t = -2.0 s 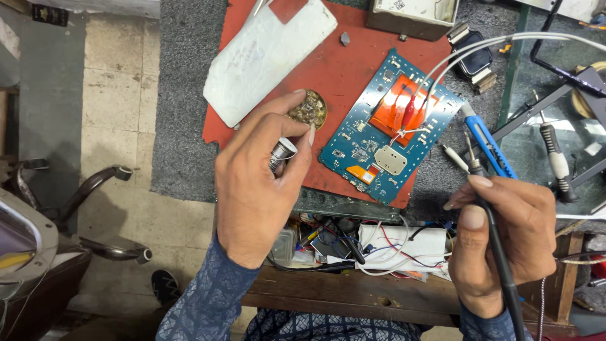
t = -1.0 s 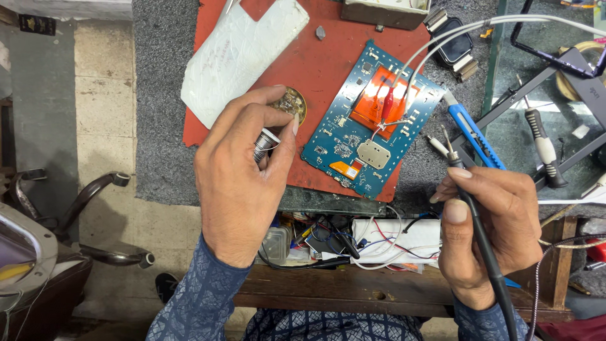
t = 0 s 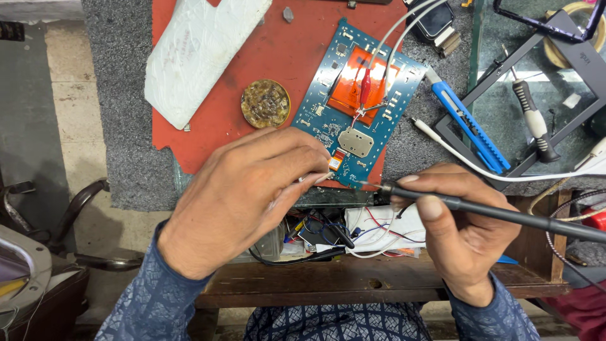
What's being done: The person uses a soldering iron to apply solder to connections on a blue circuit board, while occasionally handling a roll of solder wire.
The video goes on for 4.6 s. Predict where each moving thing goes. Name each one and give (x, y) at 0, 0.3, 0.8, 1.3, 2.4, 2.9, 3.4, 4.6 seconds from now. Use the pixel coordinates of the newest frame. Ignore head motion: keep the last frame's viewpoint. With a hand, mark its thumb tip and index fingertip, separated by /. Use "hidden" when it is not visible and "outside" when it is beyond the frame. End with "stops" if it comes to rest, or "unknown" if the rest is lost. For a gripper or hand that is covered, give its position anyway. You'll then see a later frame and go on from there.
black soldering iron: (483, 210) (455, 216) (446, 190) (430, 165) (429, 171) (426, 169) (433, 166) (441, 167)
small roll of solder wire: hidden hidden hidden hidden hidden hidden (225, 141) (238, 114)
left hand: (315, 183)/(322, 160) (314, 182)/(319, 158) (307, 182)/(313, 157) (300, 178)/(313, 155) (305, 181)/(308, 160) (306, 181)/(307, 159) (258, 143)/(252, 129) (264, 106)/(254, 101)
right hand: (427, 196)/(419, 182) (393, 189)/(390, 175) (391, 171)/(390, 175) (390, 158)/(388, 170) (386, 158)/(386, 174) (382, 157)/(382, 172) (405, 151)/(395, 162) (398, 154)/(393, 168)

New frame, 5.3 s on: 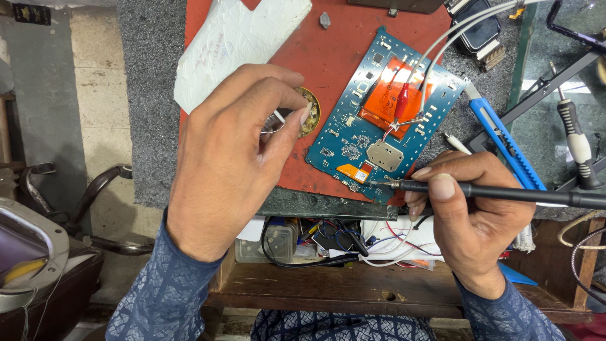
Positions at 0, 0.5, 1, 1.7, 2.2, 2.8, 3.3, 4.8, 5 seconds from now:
black soldering iron: (492, 192) (493, 194) (482, 198) (482, 199) (482, 199) (464, 215) (450, 222) stops
small roll of solder wire: (272, 122) hidden hidden hidden hidden (320, 217) stops
left hand: (304, 114)/(297, 106) (347, 195)/(343, 178) (349, 197)/(350, 176) (349, 197)/(348, 178) (351, 198)/(348, 182) (342, 202)/(336, 187) (337, 201)/(328, 188) stops
right hand: (443, 174)/(431, 183) (465, 177)/(448, 185) (432, 180)/(427, 186) (425, 181)/(422, 186) (427, 180)/(424, 187) (425, 194)/(423, 181) (397, 204)/(403, 187) stops

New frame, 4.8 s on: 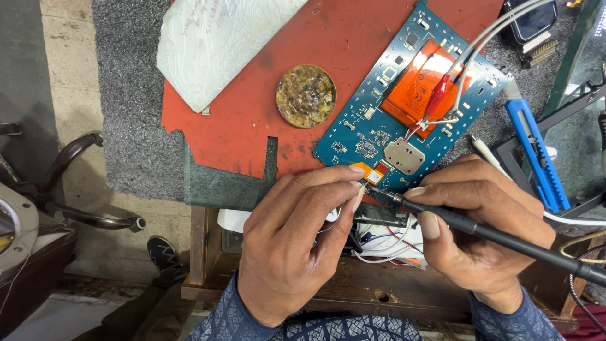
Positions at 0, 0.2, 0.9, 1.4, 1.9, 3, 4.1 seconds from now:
black soldering iron: (483, 232) (483, 232) (484, 231) (485, 230) (485, 230) (477, 219) (499, 227)
right hand: (421, 207)/(428, 185) (424, 206)/(431, 184) (422, 209)/(429, 186) (422, 205)/(429, 183) (424, 206)/(429, 186) (429, 196)/(438, 183) (425, 202)/(430, 183)

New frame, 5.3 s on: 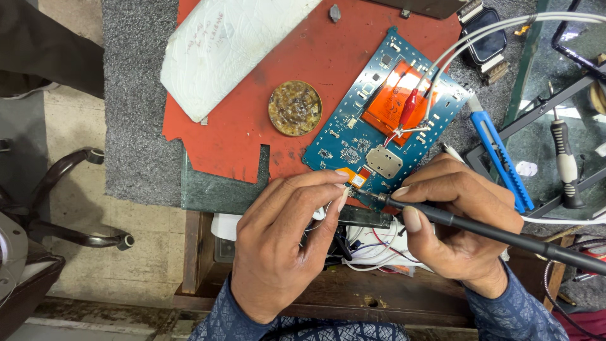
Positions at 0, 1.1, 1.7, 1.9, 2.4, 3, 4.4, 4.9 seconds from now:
black soldering iron: (469, 224) (466, 225) (464, 224) (464, 224) (471, 220) (469, 201) stops
right hand: (407, 203)/(411, 188) (403, 204)/(409, 189) (402, 203)/(407, 189) (402, 204)/(407, 189) (416, 204)/(419, 188) (427, 193)/(430, 185) (414, 190)/(422, 186) (412, 189)/(420, 183)

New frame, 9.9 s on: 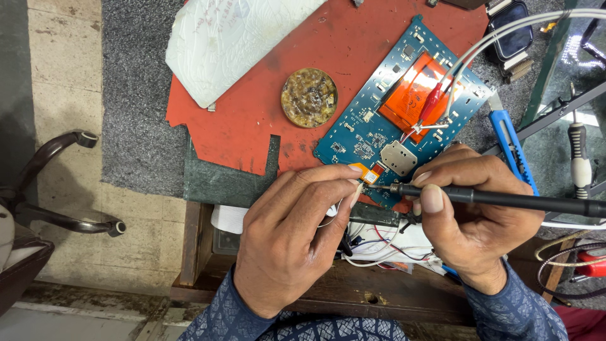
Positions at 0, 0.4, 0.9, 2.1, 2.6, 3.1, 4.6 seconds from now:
black soldering iron: (485, 197) (487, 197) (484, 199) (495, 203) (493, 288) (492, 291) (486, 320)
right hand: (430, 184)/(438, 179) (430, 184)/(440, 179) (429, 186)/(437, 181) (441, 184)/(449, 179) (452, 242)/(469, 247) (453, 242)/(463, 243) (457, 286)/(476, 284)

